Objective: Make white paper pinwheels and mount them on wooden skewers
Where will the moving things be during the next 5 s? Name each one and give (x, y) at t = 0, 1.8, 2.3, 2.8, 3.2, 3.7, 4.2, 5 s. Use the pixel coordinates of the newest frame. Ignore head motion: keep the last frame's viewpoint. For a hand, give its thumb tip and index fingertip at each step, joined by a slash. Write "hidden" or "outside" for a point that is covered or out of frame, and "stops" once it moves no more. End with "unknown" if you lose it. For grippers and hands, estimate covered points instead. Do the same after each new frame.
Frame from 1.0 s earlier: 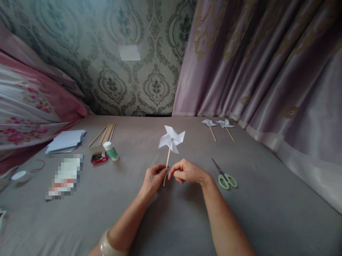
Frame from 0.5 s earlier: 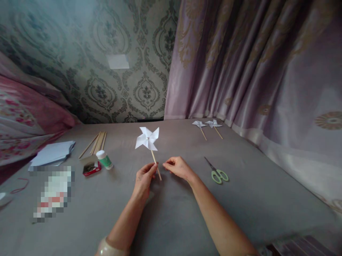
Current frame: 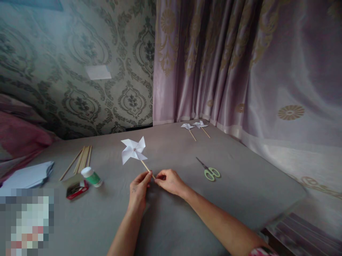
white paper pinwheel on wooden skewer: (136, 152) (174, 132) (173, 130) (173, 129) (175, 129) (174, 129) (170, 131) (144, 160)
left hand: (154, 172)/(152, 173) (154, 171)/(154, 173) (154, 171)/(154, 173) (153, 170)/(154, 173) (153, 171)/(154, 174) (153, 170)/(154, 173) (153, 171)/(154, 174) (130, 164)/(132, 164)
right hand: (154, 181)/(154, 180) (173, 143)/(176, 143) (177, 140)/(180, 139) (178, 139)/(181, 137) (182, 140)/(182, 140) (181, 140)/(181, 140) (184, 142)/(182, 142) (177, 175)/(176, 178)

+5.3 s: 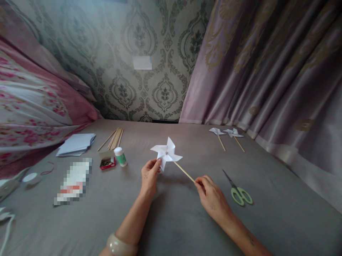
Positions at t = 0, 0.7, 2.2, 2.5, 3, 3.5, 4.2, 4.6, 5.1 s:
white paper pinwheel on wooden skewer: (169, 155) (186, 136) hidden (201, 129) (202, 132) stops
left hand: (162, 159)/(162, 161) (167, 160)/(164, 161) (169, 161)/(165, 162) (169, 161)/(165, 162) (172, 165)/(169, 166) (174, 172)/(173, 173) (96, 154)/(100, 154) (61, 156)/(65, 153) (75, 149)/(74, 146)
right hand: (197, 182)/(194, 186) (200, 159)/(198, 160) unknown

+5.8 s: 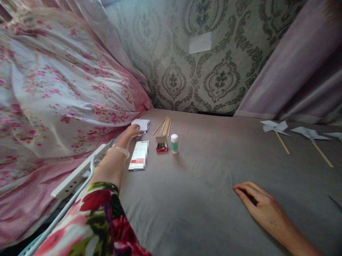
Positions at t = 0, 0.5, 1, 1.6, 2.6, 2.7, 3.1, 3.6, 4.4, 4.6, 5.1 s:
square white paper sheet: (141, 124) (142, 124) (141, 124) (133, 113) (199, 112) (221, 123) (266, 167) (251, 169) (266, 163) (260, 164) (254, 168)
left hand: (144, 132)/(140, 128) (143, 128)/(141, 130) (139, 127)/(139, 127) (130, 119)/(128, 117) (196, 135)/(196, 138) (210, 145)/(211, 147) (247, 180)/(248, 180) (249, 194)/(250, 185) (255, 181)/(244, 176) (268, 190)/(253, 187) (258, 186)/(245, 187)
right hand: (237, 191)/(234, 192) (237, 192)/(234, 191) (236, 192)/(234, 192) (237, 191)/(234, 192) (238, 191)/(234, 192) (237, 191)/(234, 192) (238, 191)/(235, 191) (266, 188)/(252, 179) (266, 184)/(257, 180) (260, 185)/(250, 179) (245, 186)/(244, 190)

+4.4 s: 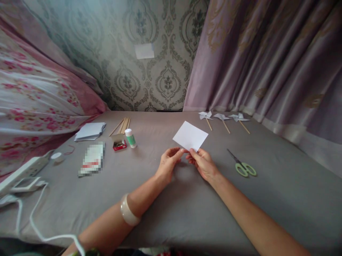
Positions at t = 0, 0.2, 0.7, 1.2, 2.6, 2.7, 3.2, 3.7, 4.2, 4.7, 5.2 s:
square white paper sheet: (190, 137) (187, 138) (185, 142) (178, 141) (174, 139) (173, 139) (171, 132) (168, 132) (168, 130) (173, 132) (173, 132)
green-handled scissors: (242, 166) (242, 166) (242, 166) (242, 166) (238, 157) (235, 152) (202, 137) (193, 157) (187, 166) stops
left hand: (183, 149)/(181, 149) (187, 151)/(184, 154) (185, 151)/(182, 156) (178, 151)/(176, 153) (176, 148)/(172, 152) (175, 148)/(171, 152) (174, 141)/(171, 145) (171, 142)/(167, 148) (173, 140)/(168, 146) (177, 143)/(174, 148) (178, 143)/(174, 149)
right hand: (189, 148)/(188, 150) (185, 150)/(184, 150) (181, 155)/(183, 159) (232, 161)/(234, 163) (235, 164)/(241, 167) (230, 165)/(237, 163) (195, 146)/(197, 145) (186, 156)/(191, 166) (178, 171)/(187, 173) (180, 167)/(189, 172) (180, 168)/(190, 172)

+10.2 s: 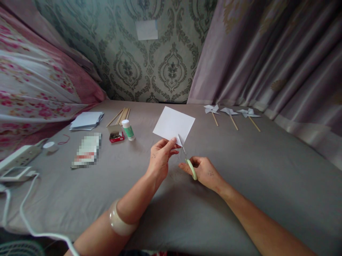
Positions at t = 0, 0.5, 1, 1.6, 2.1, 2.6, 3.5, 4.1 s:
square white paper sheet: (174, 126) (174, 126) (175, 125) (176, 127) (175, 127) (169, 126) (196, 144) (197, 137)
green-handled scissors: (188, 160) (188, 161) (188, 160) (188, 160) (188, 160) (205, 148) (221, 139) (224, 137)
left hand: (178, 139)/(176, 145) (178, 139)/(177, 144) (179, 140)/(177, 146) (180, 140)/(178, 146) (179, 140)/(178, 147) (171, 137)/(170, 137) (189, 148)/(188, 150) (183, 140)/(183, 144)
right hand: (178, 167)/(187, 171) (179, 167)/(188, 171) (178, 167)/(186, 170) (178, 166)/(187, 170) (179, 165)/(188, 170) (190, 152)/(197, 158) (209, 141)/(214, 142) (209, 140)/(215, 142)

